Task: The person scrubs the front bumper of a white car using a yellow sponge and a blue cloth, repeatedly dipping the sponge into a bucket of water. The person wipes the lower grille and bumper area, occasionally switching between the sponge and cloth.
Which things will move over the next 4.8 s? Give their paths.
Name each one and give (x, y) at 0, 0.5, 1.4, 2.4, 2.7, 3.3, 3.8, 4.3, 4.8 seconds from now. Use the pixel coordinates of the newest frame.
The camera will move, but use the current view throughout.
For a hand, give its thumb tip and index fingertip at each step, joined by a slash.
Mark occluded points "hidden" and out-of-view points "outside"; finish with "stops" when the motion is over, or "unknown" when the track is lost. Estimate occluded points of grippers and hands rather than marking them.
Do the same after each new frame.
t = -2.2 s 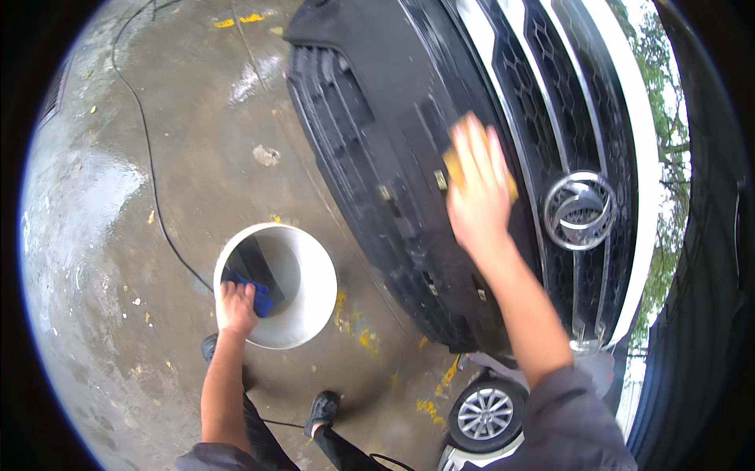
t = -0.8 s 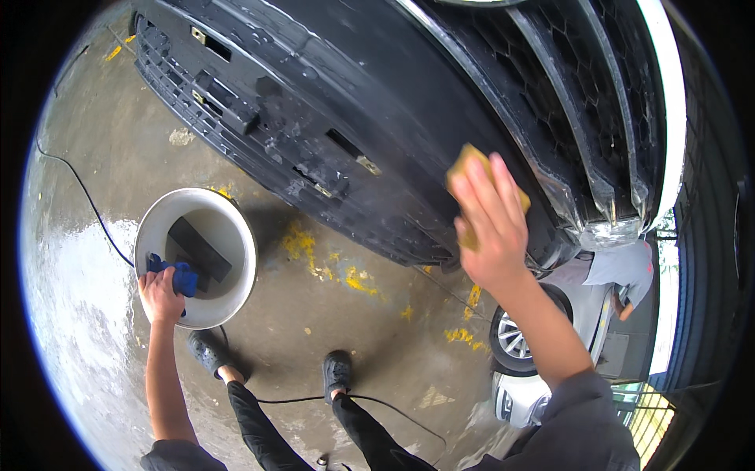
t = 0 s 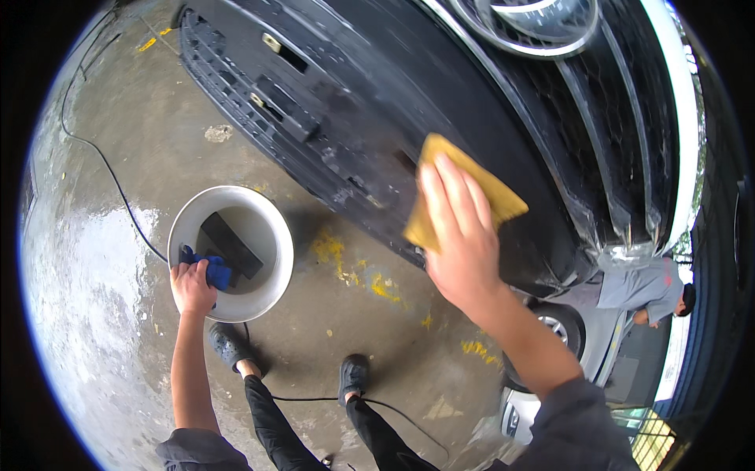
yellow sanding sponge pad: (462, 194) (343, 70) outside (480, 221) (364, 114) (410, 155) (372, 91) (314, 39) (323, 22)
blue cloth: (211, 270) (213, 272) (222, 268) (215, 268) (213, 274) (219, 260) (234, 197) (242, 190) (247, 191)
left hand: (207, 284)/(205, 264) (212, 286)/(208, 266) (219, 280)/(214, 262) (211, 284)/(209, 263) (211, 288)/(207, 268) (209, 270)/(213, 247) (224, 195)/(232, 185) (229, 192)/(239, 177) (233, 189)/(243, 177)
right hand: (438, 220)/(431, 171) (305, 142)/(282, 63) (191, 7)/outside (452, 264)/(444, 213) (336, 183)/(304, 100) (381, 186)/(362, 124) (325, 111)/(324, 48) (296, 56)/(266, 9) (304, 36)/outside

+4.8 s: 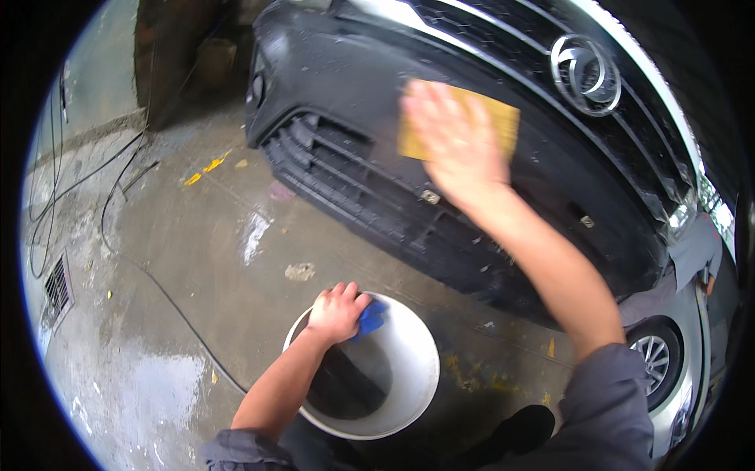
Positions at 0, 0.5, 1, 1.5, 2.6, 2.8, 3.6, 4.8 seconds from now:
yellow sanding sponge pad: (460, 125) (497, 156) (541, 189) (551, 199) (609, 248) (624, 250) (625, 248) (612, 249)
blue cloth: (369, 316) (368, 319) (359, 318) (352, 316) (343, 314) (346, 314) (349, 316) (340, 315)
left hand: (353, 317)/(362, 302) (355, 320)/(364, 303) (344, 320)/(355, 303) (338, 318)/(349, 300) (328, 315)/(340, 296) (332, 316)/(342, 296) (336, 315)/(345, 298) (327, 315)/(339, 296)
right hand: (440, 140)/(412, 98) (468, 163)/(457, 123) (519, 205)/(510, 167) (538, 209)/(532, 178) (587, 256)/(608, 230) (613, 270)/(619, 232) (610, 264)/(622, 227) (595, 257)/(604, 228)

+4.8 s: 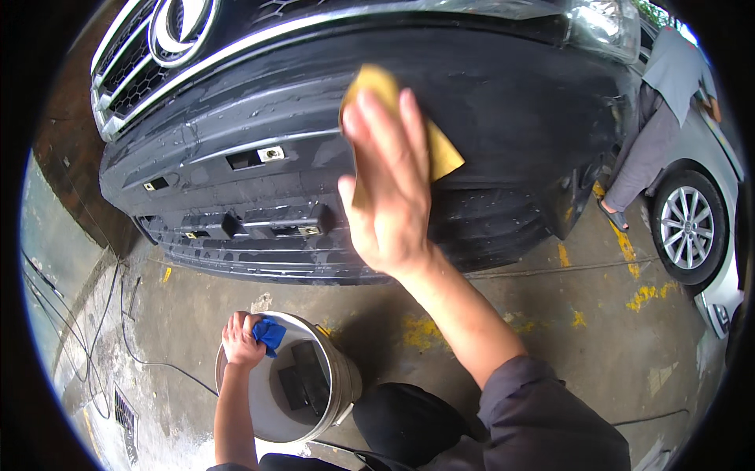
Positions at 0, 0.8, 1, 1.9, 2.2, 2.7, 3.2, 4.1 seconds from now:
yellow sanding sponge pad: (399, 135) (478, 181) (400, 184) (239, 193) (206, 196) (210, 197) (203, 202) (403, 182)
left hand: (259, 339)/(258, 319) (258, 339)/(256, 321) (259, 337)/(257, 318) (274, 336)/(268, 321) (274, 333)/(267, 323) (274, 335)/(268, 322) (274, 335)/(267, 321) (265, 340)/(258, 322)
right hand: (338, 182)/(349, 119) (461, 205)/(420, 183) (379, 230)/(338, 183) (250, 232)/(204, 196) (220, 231)/(181, 200) (223, 232)/(187, 199) (210, 233)/(178, 205) (393, 217)/(350, 184)

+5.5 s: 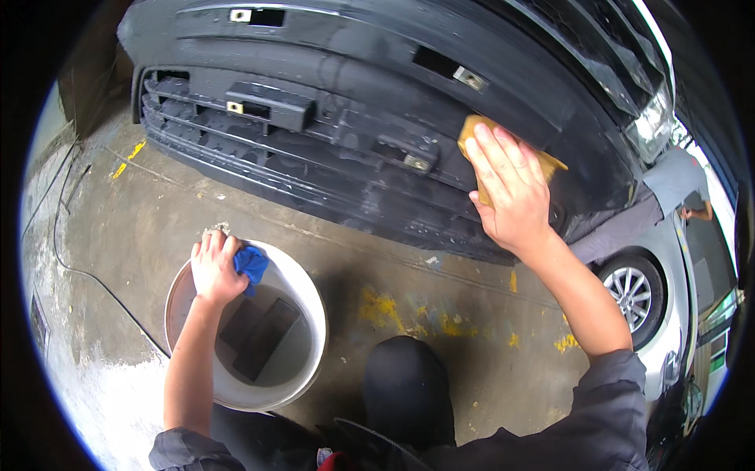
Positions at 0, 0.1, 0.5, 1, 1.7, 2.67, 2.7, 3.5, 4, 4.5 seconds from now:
yellow sanding sponge pad: (505, 157) (468, 132) (396, 101) (271, 63) (296, 70) (433, 118) (462, 129) (231, 61) (515, 173) (446, 139)
blue cloth: (250, 264) (252, 262) (257, 262) (266, 262) (265, 263) (256, 262) (261, 259) (269, 258) (258, 261) (255, 261)
left hand: (240, 271)/(238, 249) (243, 268)/(241, 247) (248, 266)/(243, 249) (255, 265)/(252, 248) (255, 266)/(253, 251) (246, 265)/(243, 250) (249, 263)/(247, 248) (255, 260)/(253, 247) (246, 263)/(244, 248) (243, 267)/(242, 250)
right hand: (473, 190)/(467, 137) (428, 173)/(421, 113) (368, 143)/(346, 85) (251, 103)/(231, 55) (280, 112)/(257, 65) (395, 160)/(376, 100) (431, 173)/(415, 114) (198, 105)/(197, 63) (478, 213)/(474, 156) (407, 186)/(396, 122)

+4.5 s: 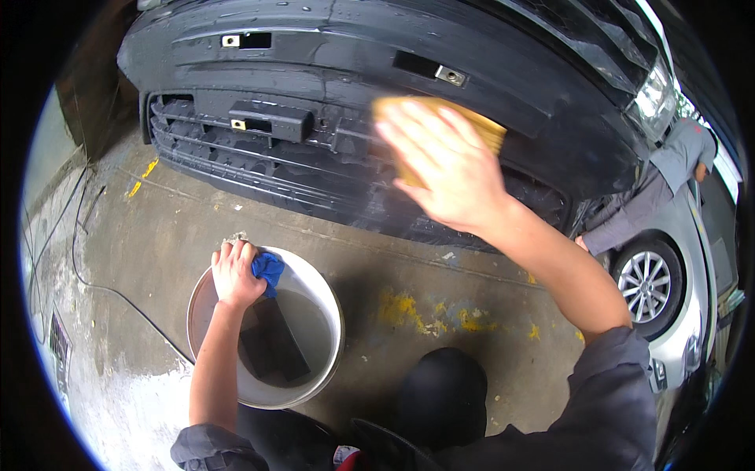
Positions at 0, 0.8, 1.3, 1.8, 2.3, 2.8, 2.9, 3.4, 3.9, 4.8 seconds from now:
yellow sanding sponge pad: (436, 139) (334, 114) (553, 173) (557, 172) (584, 211) (570, 207) (566, 208) (522, 186) (417, 146) (261, 105)
blue cloth: (267, 270) (258, 274) (261, 270) (259, 269) (256, 270) (251, 274) (249, 273) (256, 276) (276, 276) (278, 277)
left hand: (255, 276)/(253, 260) (246, 279)/(244, 263) (249, 274)/(247, 256) (246, 275)/(246, 256) (243, 273)/(244, 256) (238, 278)/(238, 257) (236, 279)/(236, 258) (244, 282)/(243, 263) (266, 280)/(272, 258) (272, 276)/(277, 258)
right hand: (403, 187)/(385, 127) (305, 153)/(284, 103) (552, 190)/(560, 172) (557, 175)/(580, 150) (581, 214)/(584, 205) (558, 197)/(570, 196) (557, 196)/(567, 194) (521, 181)/(526, 173) (420, 138)/(417, 134) (271, 102)/(258, 99)

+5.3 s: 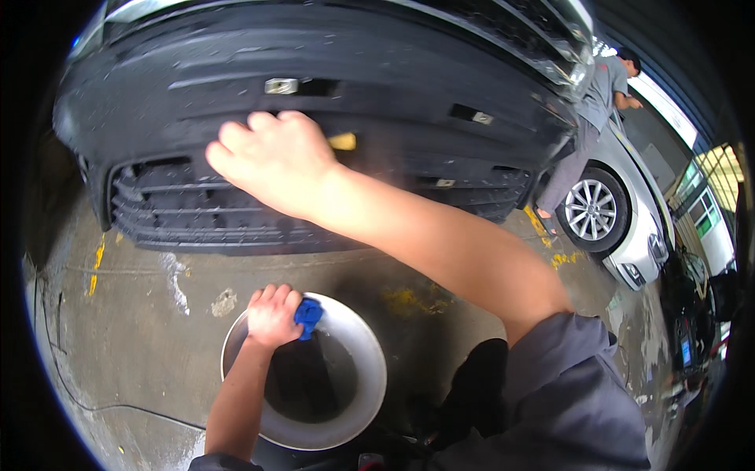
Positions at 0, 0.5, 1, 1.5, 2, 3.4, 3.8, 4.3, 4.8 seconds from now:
yellow sanding sponge pad: (336, 142) (502, 168) (536, 198) (538, 184) (399, 162) (200, 236) (247, 335) (353, 336) (393, 70)
blue cloth: (307, 316) (288, 320) (285, 322) (296, 319) (309, 326) (241, 335) (263, 375) (228, 372) hidden
left hand: (297, 320)/(296, 302) (277, 325)/(278, 305) (272, 326)/(274, 306) (285, 326)/(285, 304) (296, 328)/(304, 304) (234, 332)/(242, 322) (277, 378)/(292, 367) (203, 366)/(236, 347) unknown
right hand: (238, 166)/(237, 159) (506, 170)/(508, 170) (528, 187)/(534, 190) (530, 173)/(536, 172) (409, 161)/(398, 152) (148, 263)/(140, 252) (243, 340)/(246, 330) (342, 299)/(353, 311) (358, 74)/(407, 67)

